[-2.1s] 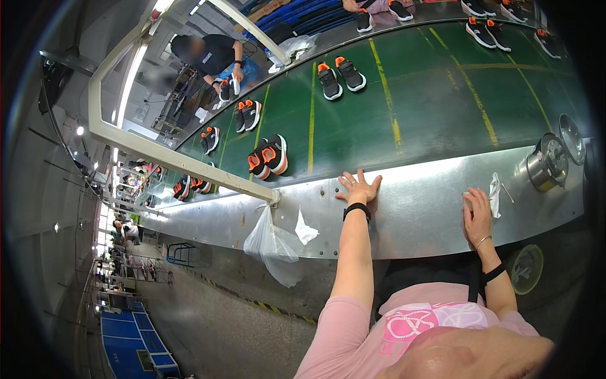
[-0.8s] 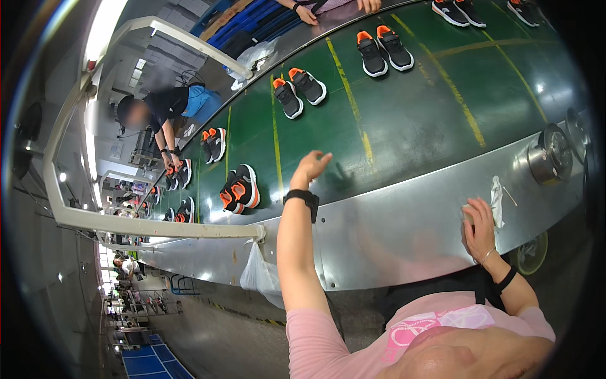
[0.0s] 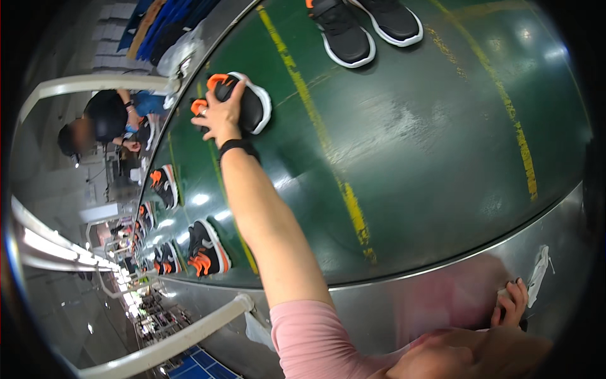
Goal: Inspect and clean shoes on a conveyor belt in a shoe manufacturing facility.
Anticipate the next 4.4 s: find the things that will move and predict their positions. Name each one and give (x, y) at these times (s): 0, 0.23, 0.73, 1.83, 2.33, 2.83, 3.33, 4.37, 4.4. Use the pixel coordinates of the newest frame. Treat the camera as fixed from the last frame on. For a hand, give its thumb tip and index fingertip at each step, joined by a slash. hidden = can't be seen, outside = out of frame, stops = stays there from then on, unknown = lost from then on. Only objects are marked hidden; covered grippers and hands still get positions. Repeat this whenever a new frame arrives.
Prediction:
black and orange sneaker: (244, 102) (262, 90) (300, 165) (422, 355) (437, 364) (441, 352) (439, 341) (435, 342) (434, 342)
black and orange sneaker: (205, 114) (216, 99) (231, 127) (454, 309) (470, 309) (466, 304) (476, 306) stops
left hand: (244, 82)/(209, 90) (255, 78)/(217, 79) (294, 141)/(259, 125) (405, 321)/(377, 306) (401, 322)/(404, 296) (406, 317)/(415, 285) (406, 308)/(419, 279) (418, 314)/(421, 287) (419, 314)/(422, 287)
right hand: (499, 308)/(503, 298) (500, 312)/(504, 304) (498, 292)/(504, 280) (440, 297)/(449, 267) (476, 290)/(464, 273) (475, 292)/(461, 279) (490, 295)/(475, 279) (491, 301)/(478, 277) (491, 302)/(478, 278)

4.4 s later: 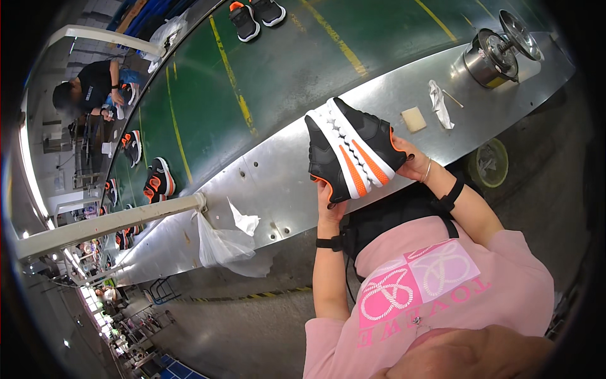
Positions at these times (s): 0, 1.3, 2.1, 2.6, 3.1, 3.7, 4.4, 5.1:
black and orange sneaker: (331, 159) (334, 174) (374, 160) (378, 159) (382, 158) (387, 156) stops
black and orange sneaker: (369, 139) (384, 143) (322, 158) stops
crumpled soiled white cloth: (439, 104) (439, 104) (439, 104) (436, 105) (385, 114) (393, 112) (380, 112) (376, 108)
left hand: (330, 177)/(330, 161) (323, 197)/(329, 183) (371, 181)/(368, 167) (382, 178)/(358, 153) (386, 176)/(360, 149) (392, 175)/(363, 148) stops
right hand: (390, 144)/(372, 133) (405, 152)/(387, 139) (425, 104)/(425, 99) (432, 92)/(432, 90) (385, 114)/(385, 110) (390, 122)/(390, 120) (385, 114)/(385, 113) (380, 109)/(380, 107)

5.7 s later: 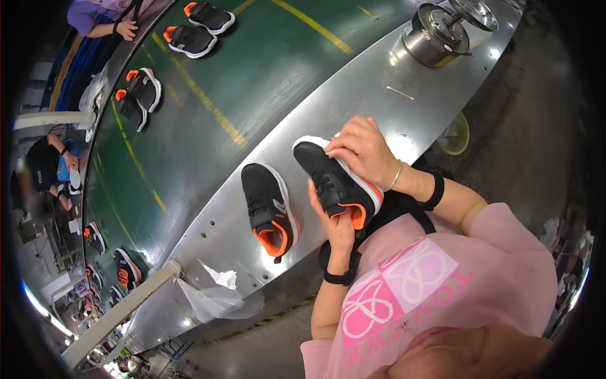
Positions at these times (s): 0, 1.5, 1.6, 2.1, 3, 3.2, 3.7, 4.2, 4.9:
black and orange sneaker: (336, 180) (340, 179) (341, 178) (341, 177) (342, 185) (340, 188) (331, 185) (317, 194) (317, 194)
crumpled soiled white cloth: (332, 147) (374, 105) (374, 106) (376, 102) (475, 116) hidden hidden hidden hidden
clean white cloth: (222, 277) (222, 277) (222, 277) (222, 277) (222, 277) (222, 277) (222, 277) (222, 277) (322, 271)
left hand: (345, 200)/(308, 180) (347, 200)/(310, 182) (348, 199)/(310, 182) (348, 198)/(310, 181) (333, 202)/(315, 187) (330, 202)/(319, 190) (331, 200)/(318, 188) (253, 276)/(251, 273) (315, 269)/(315, 260)
right hand: (333, 152)/(334, 150) (394, 102)/(394, 96) (392, 104)/(392, 98) (405, 96)/(402, 88) (483, 128)/(488, 120) (466, 158)/(468, 152) (470, 119)/(469, 109) (427, 123)/(421, 113) (374, 216)/(359, 206)

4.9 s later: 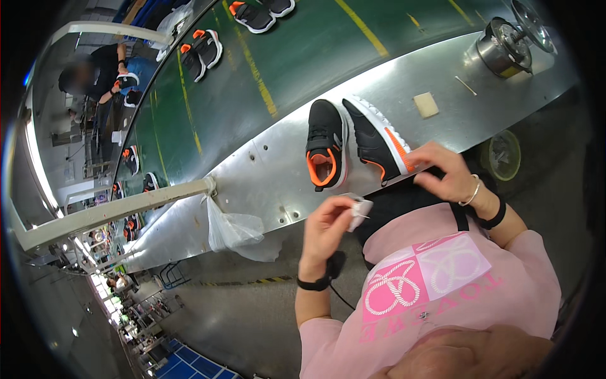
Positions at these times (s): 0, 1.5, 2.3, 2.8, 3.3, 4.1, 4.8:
clean white cloth: (358, 212) (418, 177) (407, 170) (396, 173) (395, 175) (403, 179) (406, 178)
left hand: (351, 211)/(354, 202) (416, 188)/(413, 174) (373, 172)/(377, 164) (365, 172)/(378, 164) (381, 175)/(377, 163) (399, 184)/(392, 175) (403, 181)/(402, 172)
right hand: (421, 177)/(410, 159) (422, 172)/(414, 165) (423, 164)/(415, 161) (428, 150)/(416, 129) (407, 184)/(398, 156) (411, 178)/(409, 172) (407, 173)/(399, 165)

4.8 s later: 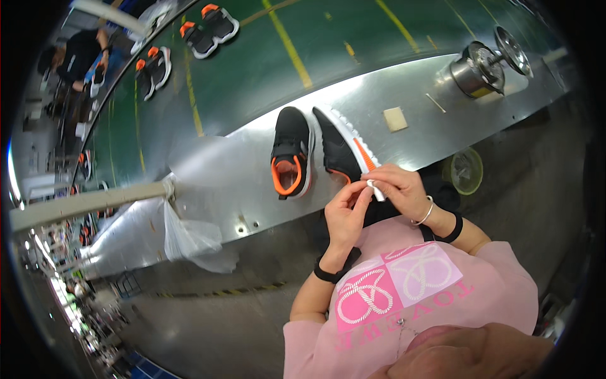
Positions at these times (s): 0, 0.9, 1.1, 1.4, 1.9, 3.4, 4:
black and orange sneaker: (343, 147) (343, 147) (342, 154) (342, 152) (347, 150) (333, 152) (329, 148)
clean white cloth: (375, 189) (517, 97) (528, 77) (525, 72) (523, 73) (521, 115) (518, 115)
translucent plastic bottle: hidden (517, 81) (517, 81) (517, 81) (518, 80) (528, 90) (526, 93)
left hand: (371, 192)/(370, 183) (320, 190)/(321, 193) (322, 187)/(325, 191) (309, 179)/(311, 186) (306, 164)/(304, 165) (314, 114)/(293, 101) (320, 99)/(310, 103)
right hand: (376, 184)/(368, 176) (518, 98)/(520, 94) (530, 80)/(531, 79) (530, 72)/(529, 70) (523, 72)/(524, 72) (534, 110)/(529, 105) (530, 109)/(526, 104)

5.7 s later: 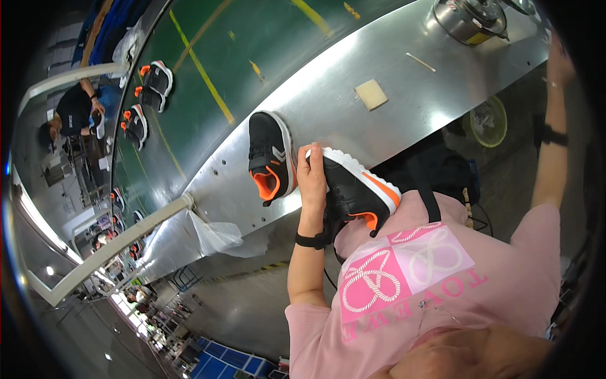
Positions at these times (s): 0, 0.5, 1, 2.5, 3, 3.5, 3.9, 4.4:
black and orange sneaker: (356, 189) (356, 187) (357, 183) (356, 179) stops
clean white cloth: hidden (353, 154) (333, 152) (334, 148) (349, 151) (336, 147) (337, 146) (350, 150)
left hand: (313, 146)/(320, 150) (304, 147)/(325, 145) (310, 146)/(331, 145) (317, 143)/(336, 147) stops

